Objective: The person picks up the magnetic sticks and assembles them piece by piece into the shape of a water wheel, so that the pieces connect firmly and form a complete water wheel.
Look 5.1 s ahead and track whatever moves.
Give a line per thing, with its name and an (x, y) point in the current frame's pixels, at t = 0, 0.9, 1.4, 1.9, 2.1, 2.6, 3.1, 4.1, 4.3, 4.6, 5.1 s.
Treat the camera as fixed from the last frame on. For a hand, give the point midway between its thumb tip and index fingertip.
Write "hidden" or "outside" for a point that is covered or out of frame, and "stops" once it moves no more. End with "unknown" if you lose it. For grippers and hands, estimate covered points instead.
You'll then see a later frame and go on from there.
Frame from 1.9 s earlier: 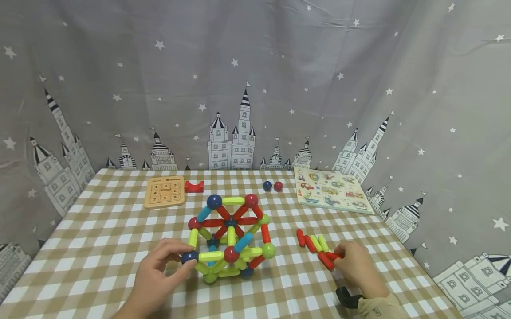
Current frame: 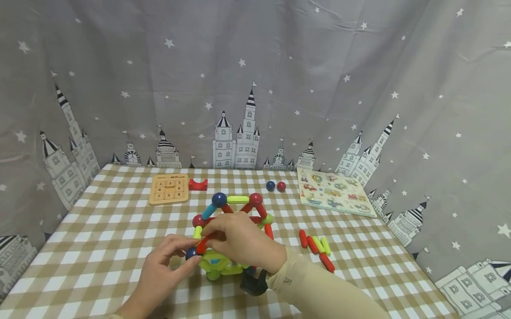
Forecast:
red magnetic stick: (303, 238) (303, 238) (301, 241) (291, 231) (291, 220) (225, 233) (226, 241) stops
right hand: (196, 240) (294, 225) (289, 234) (278, 223) (278, 211) (216, 231) (215, 238) (311, 243) (315, 253) (315, 258) (308, 250)

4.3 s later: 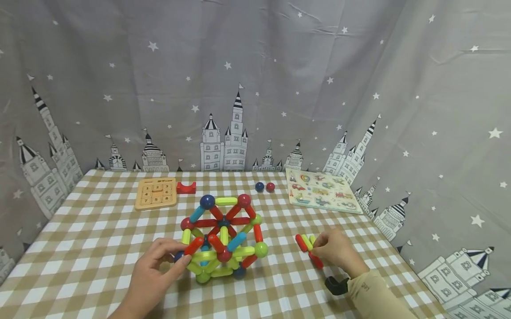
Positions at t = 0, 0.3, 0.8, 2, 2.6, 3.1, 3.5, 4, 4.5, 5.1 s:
red magnetic stick: (316, 260) (315, 261) (314, 258) (255, 240) stops
red magnetic ball: (270, 187) (270, 187) (270, 187) (270, 187) (270, 187) (269, 189) (269, 190) (251, 228) (247, 231) (247, 230)
right hand: (304, 251) (304, 257) (296, 248) (248, 232) (266, 183) (260, 188) (259, 189) (242, 227) (235, 230) (255, 179)

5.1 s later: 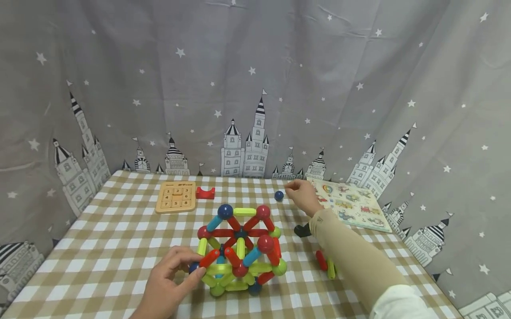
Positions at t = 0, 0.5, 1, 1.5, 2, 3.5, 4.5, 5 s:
dark blue magnetic ball: (279, 196) (279, 197) (275, 167) (224, 244) stops
lime green magnetic stick: hidden hidden hidden hidden hidden (334, 258) (268, 225) (265, 226)
right hand: (275, 187) (267, 198) (255, 176) (212, 244) (207, 247) (327, 258) (258, 224) (276, 220)

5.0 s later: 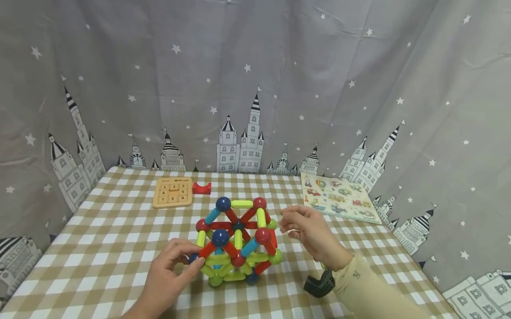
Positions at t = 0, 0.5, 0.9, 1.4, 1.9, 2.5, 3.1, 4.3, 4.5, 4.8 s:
red magnetic stick: (315, 251) (315, 251) (315, 251) (315, 251) (315, 251) (315, 251) (315, 251) (315, 251) (313, 245) (310, 242)
lime green magnetic stick: (323, 258) (323, 258) (323, 253) (327, 236) (255, 202) (222, 215) stops
left hand: (196, 250) (196, 250) (196, 250) (196, 249) (195, 250) (194, 251) (194, 251) (194, 249) (191, 249) (187, 245)
right hand: (272, 213) (313, 245) (315, 256) (312, 234) (243, 201) (211, 211) (224, 192) (300, 233) (301, 248) (300, 244)

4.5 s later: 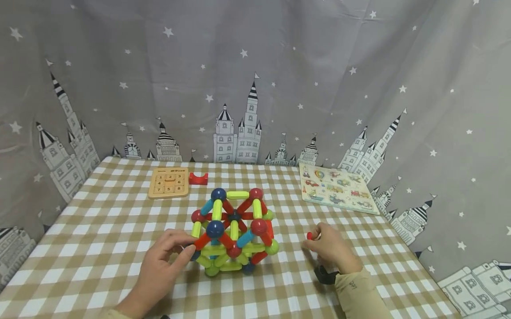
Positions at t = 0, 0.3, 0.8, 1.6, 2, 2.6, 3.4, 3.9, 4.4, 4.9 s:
red magnetic stick: (311, 237) (307, 233) (306, 232) (301, 232) (300, 231) (296, 232) stops
left hand: (187, 241) (183, 237) (182, 232) (182, 233) (197, 247) (207, 255) stops
right hand: (299, 240) (298, 236) (296, 231) (290, 231) (289, 230) (286, 231) stops

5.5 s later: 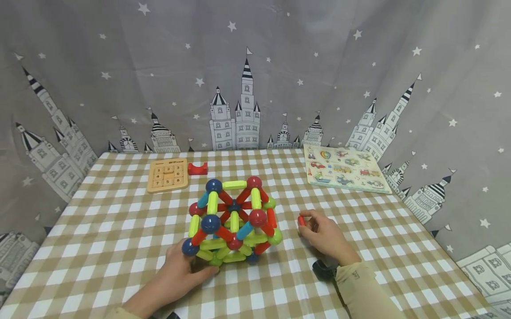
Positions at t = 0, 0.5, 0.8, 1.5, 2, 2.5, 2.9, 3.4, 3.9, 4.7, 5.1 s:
left hand: (210, 253) (211, 253) (213, 252) (214, 244) (213, 243) (216, 249) (214, 248) (214, 246) (214, 245) (214, 243) (213, 241)

